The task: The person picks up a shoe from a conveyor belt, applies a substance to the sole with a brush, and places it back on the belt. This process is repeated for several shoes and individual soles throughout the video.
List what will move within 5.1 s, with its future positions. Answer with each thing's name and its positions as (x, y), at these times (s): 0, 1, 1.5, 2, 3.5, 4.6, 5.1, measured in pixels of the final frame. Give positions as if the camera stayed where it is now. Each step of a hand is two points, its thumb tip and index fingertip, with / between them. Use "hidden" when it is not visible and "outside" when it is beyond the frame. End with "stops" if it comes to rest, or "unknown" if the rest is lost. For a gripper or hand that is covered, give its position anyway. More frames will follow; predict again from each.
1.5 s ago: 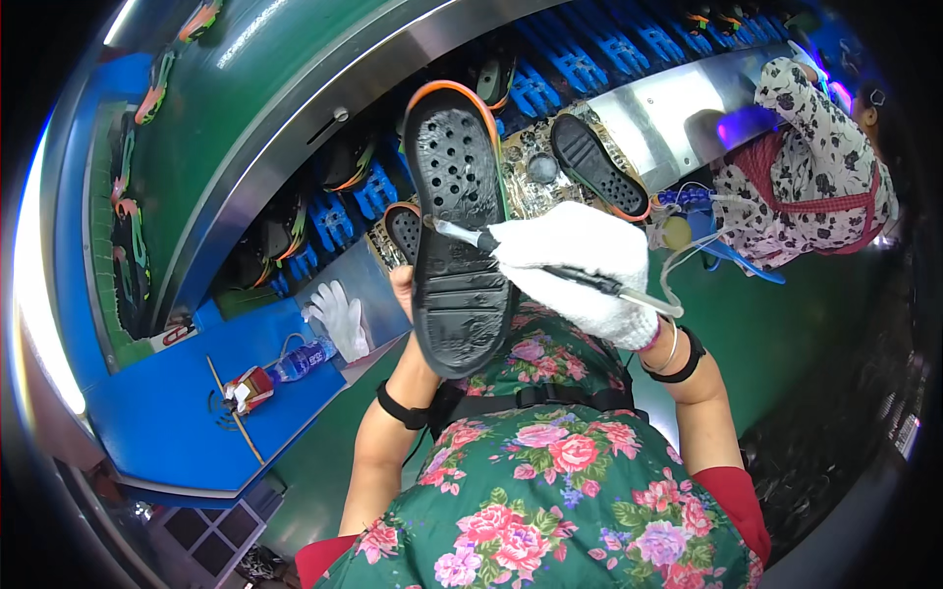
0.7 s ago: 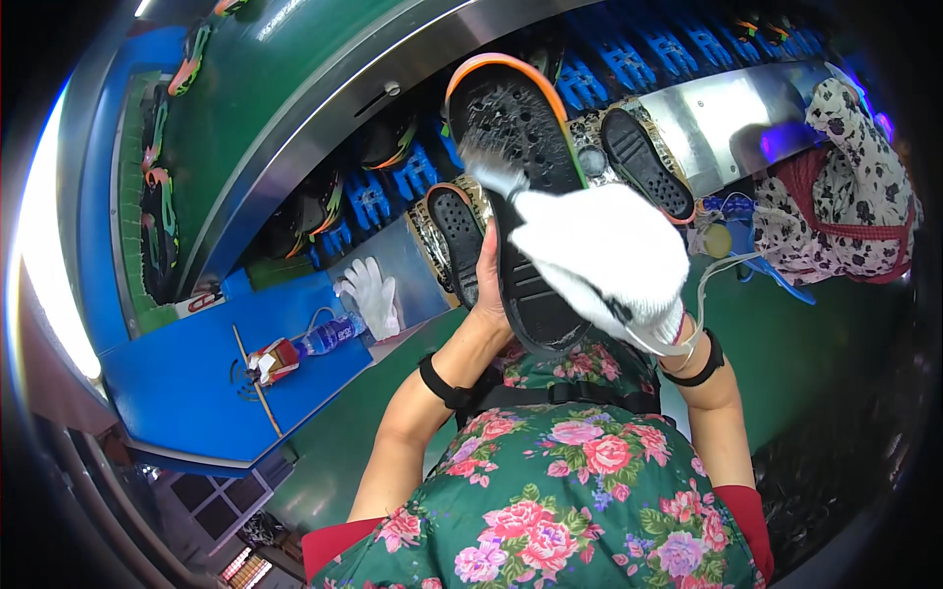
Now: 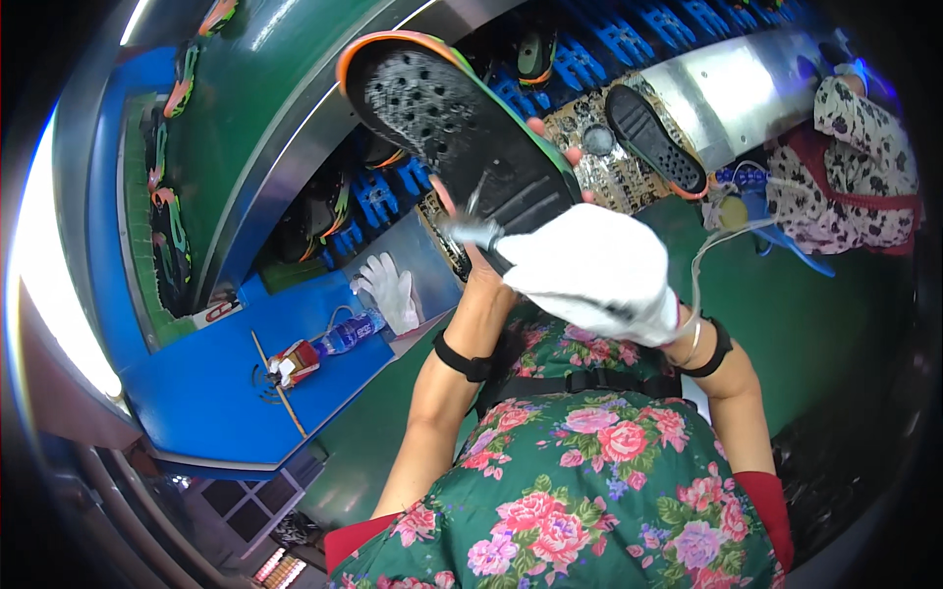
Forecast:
glue brush with feed tube: (519, 253) (557, 299) (547, 283) (542, 332) (606, 217) (666, 174) (691, 153)
black shoe sole with orange-green rim: (464, 155) (449, 150) (482, 169) (533, 176) hidden hidden hidden
black shoe sole with orange-green rim: hidden hidden hidden hidden hidden outside (445, 216)
left hand: (425, 173)/(527, 116) (389, 187)/(482, 108) (399, 169)/(531, 139) (447, 161)/(525, 165) (211, 211)/(240, 172) outside (354, 147)/(330, 118)
right hand: (543, 291)/(513, 268) (560, 316)/(549, 302) (560, 309)/(544, 301) (563, 368)/(534, 359) (611, 224)/(603, 204) (668, 176)/(661, 164) (699, 160)/(689, 136)

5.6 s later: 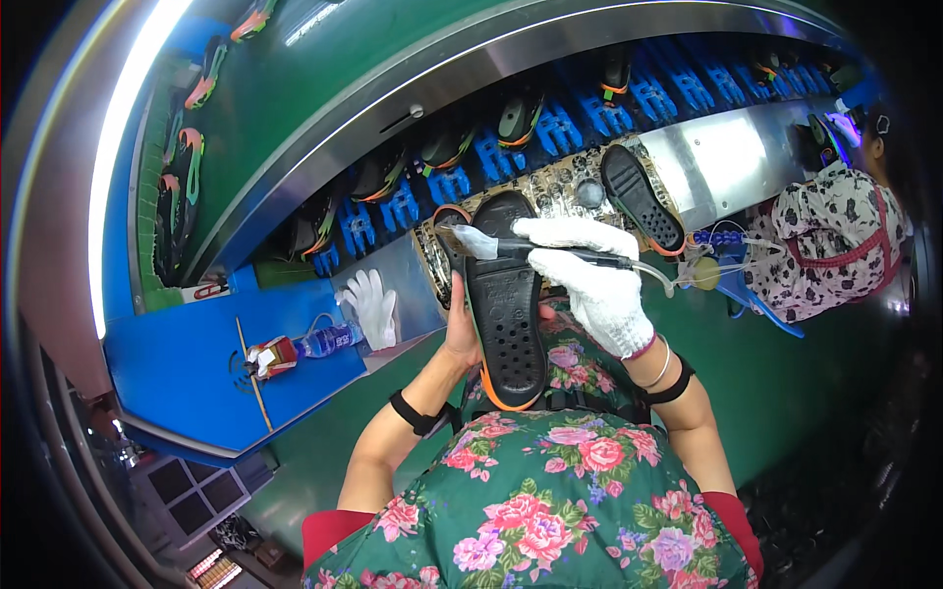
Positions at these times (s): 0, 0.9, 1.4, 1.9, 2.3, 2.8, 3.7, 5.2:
glue brush with feed tube: (528, 250) (547, 229) (519, 276) (522, 251) (504, 286) (523, 296) (541, 293) (562, 297)
black shoe sole with orange-green rim: (504, 302) (517, 280) (499, 248) (475, 251) (458, 228) (445, 211) (427, 192) (445, 177)
left hand: (441, 269)/(530, 274) (439, 269)/(515, 238) (443, 252)/(516, 229) (417, 248)/(493, 223) (394, 237)/(507, 237) (385, 225)/(490, 208) (337, 234)/(472, 187) (350, 200)/(483, 150)
right hand: (543, 256)/(534, 227) (544, 296)/(524, 259) (525, 303)/(508, 284) (526, 298)/(509, 275) (508, 312)/(492, 295) (519, 327)/(507, 302) (539, 314)/(539, 298) (558, 312)/(558, 297)

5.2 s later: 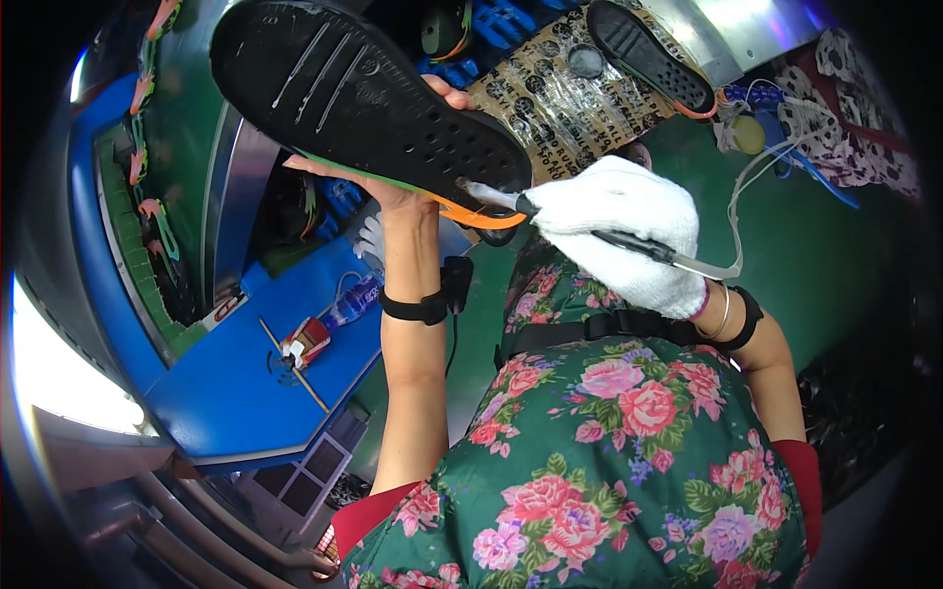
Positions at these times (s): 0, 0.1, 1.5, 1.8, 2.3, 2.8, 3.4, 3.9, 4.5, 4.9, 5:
glue brush with feed tube: (557, 218) (558, 221) (556, 274) (550, 275) (547, 227) (563, 158) (555, 151) (497, 151) (499, 191) (519, 182) (516, 187)
black shoe sole with orange-green rim: (371, 115) (372, 112) (499, 124) (514, 124) (493, 129) (513, 151) (493, 136) (491, 118) (450, 110) (415, 118) (405, 113)
left hand: (288, 188)/(396, 65) (283, 190)/(402, 69) (367, 95)/(521, 79) (419, 81)/(533, 99) (403, 91)/(512, 89) (499, 164)/(540, 146) (426, 171)/(489, 116) (446, 160)/(519, 112) (398, 149)/(490, 72) (375, 146)/(455, 64) (370, 138)/(452, 55)
right hand: (559, 237)/(550, 221) (560, 236)/(551, 221) (569, 287)/(546, 283) (571, 285)/(547, 283) (560, 231)/(543, 219) (579, 177)/(558, 165) (570, 174)/(552, 156) (537, 187)/(494, 151) (523, 211)/(487, 192) (540, 224)/(505, 194) (532, 239)/(500, 219)

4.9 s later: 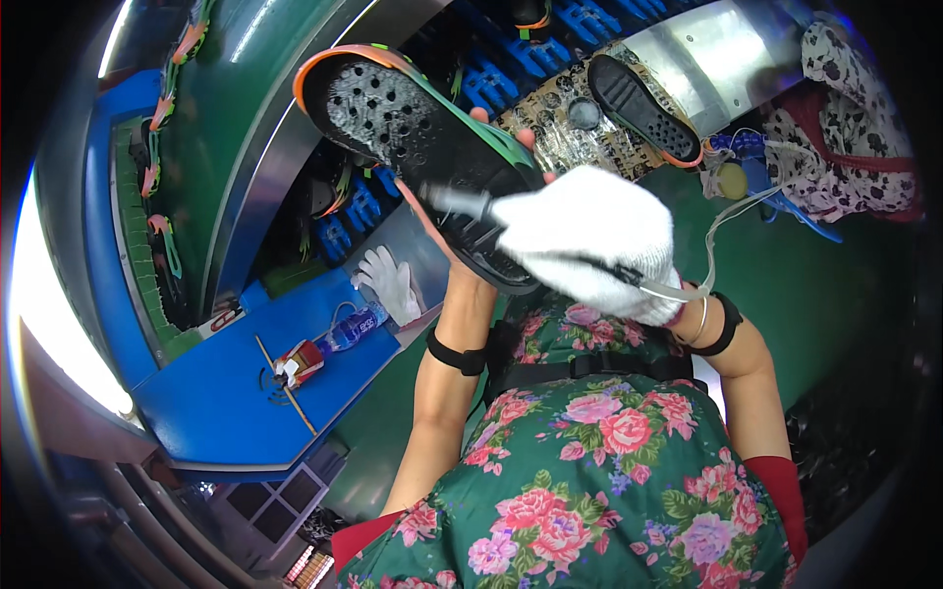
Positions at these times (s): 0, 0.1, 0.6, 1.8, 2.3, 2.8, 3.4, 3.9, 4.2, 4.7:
glue brush with feed tube: (519, 224) (516, 228) (536, 289) (524, 311) (567, 146) (548, 272) (569, 192) (568, 200) (569, 211) (563, 206)
black shoe sole with orange-green rim: (427, 159) (420, 154) (408, 156) (493, 158) (495, 164) (391, 191) (172, 235) (181, 211) (179, 198) (190, 180)
left hand: (388, 182)/(467, 112) (386, 173)/(466, 104) (361, 188)/(441, 105) (414, 150)/(487, 135) (432, 170)/(510, 157) (330, 249)/(429, 174) (174, 283)/(184, 215) (204, 223)/(162, 275) (181, 251)/(166, 264) (181, 258)/(182, 243)
right hand: (534, 262)/(507, 233) (526, 275)/(501, 255) (537, 305)/(519, 294) (553, 337)/(519, 336) (563, 170)/(548, 152) (595, 288)/(580, 255) (581, 189)/(568, 173) (579, 198)/(568, 183) (576, 209)/(567, 195) (571, 204)/(560, 190)

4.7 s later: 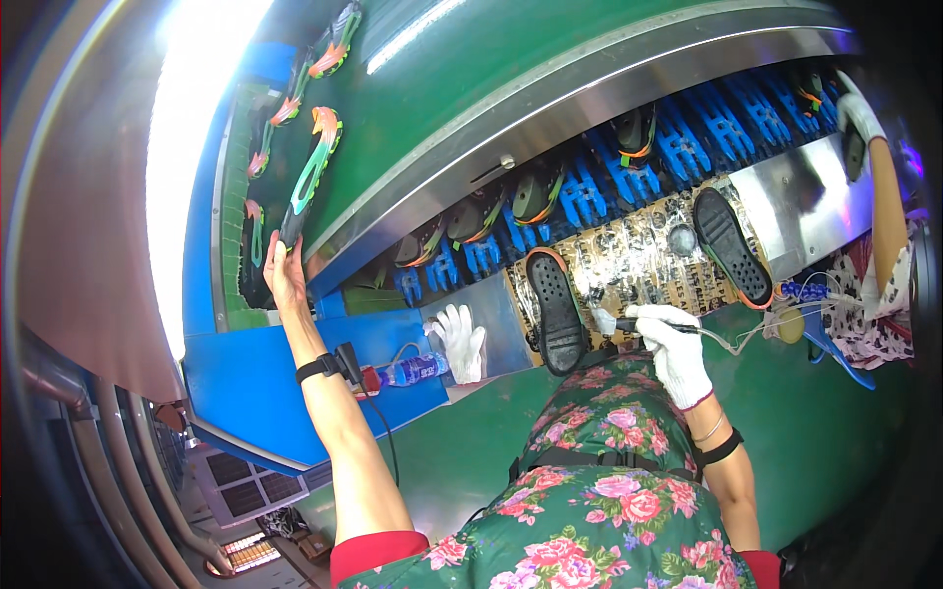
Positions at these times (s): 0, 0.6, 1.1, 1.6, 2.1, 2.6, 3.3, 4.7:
glue brush with feed tube: (637, 324) (640, 326) (697, 303) (726, 292) (712, 305) (633, 338) (612, 293) (683, 367)
black shoe sole with orange-green rim: (306, 177) (290, 190) (270, 197) stops
black shoe sole with orange-green rim: hidden hidden outside outside (524, 24) (537, 286) (582, 359) (652, 297)
left hand: (275, 243)/(278, 229) (280, 225)/(248, 241) outside outside (426, 68)/(446, 73) (510, 291)/(545, 282) (520, 322)/(604, 293) (585, 312)/(665, 292)
right hand: (644, 324)/(638, 310) (647, 327)/(642, 311) (702, 307)/(699, 292) (724, 292)/(723, 282) (716, 309)/(714, 289) (651, 346)/(643, 306) (610, 353)/(597, 328) (688, 392)/(684, 373)

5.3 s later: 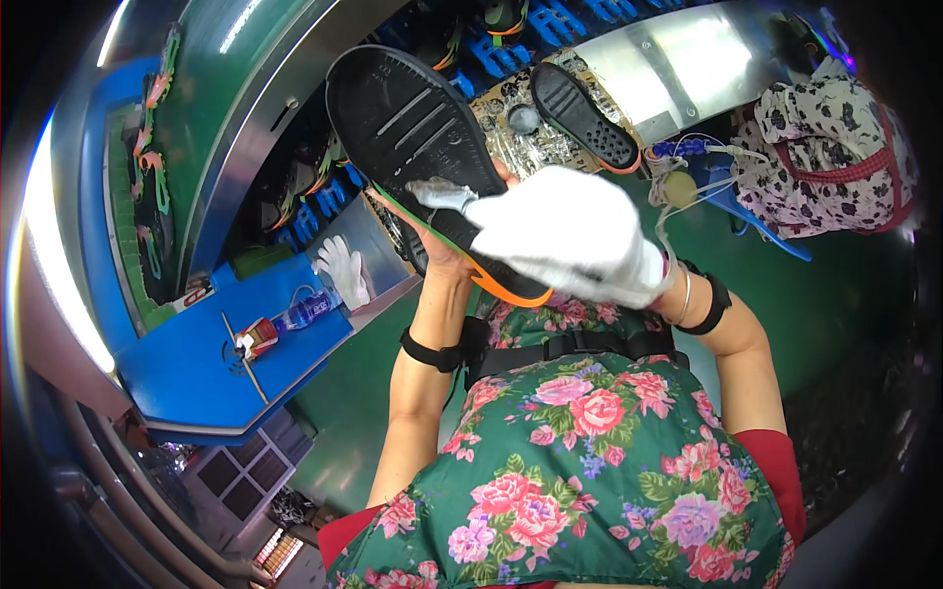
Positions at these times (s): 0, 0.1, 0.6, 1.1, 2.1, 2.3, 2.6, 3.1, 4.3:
glue brush with feed tube: (494, 216) (494, 247) (505, 231) (488, 253) (496, 253) (500, 248) (477, 273) (490, 254) (515, 238)
black shoe sole with orange-green rim: (430, 169) (421, 163) (398, 159) (374, 156) (343, 164) (341, 160) (350, 150) (357, 147) (403, 128)
left hand: (365, 203)/(486, 161) (363, 203)/(488, 162) (347, 198)/(460, 146) (312, 215)/(431, 145) (341, 172)/(405, 148) (339, 170)/(401, 145) (321, 174)/(412, 132) (319, 182)/(419, 129) (354, 145)/(458, 124)
right hand: (509, 258)/(484, 243) (508, 273)/(483, 262) (516, 273)/(496, 250) (507, 283)/(488, 268) (511, 282)/(495, 267) (511, 282)/(497, 264) (490, 313)/(462, 300) (510, 289)/(492, 273) (523, 271)/(500, 256)

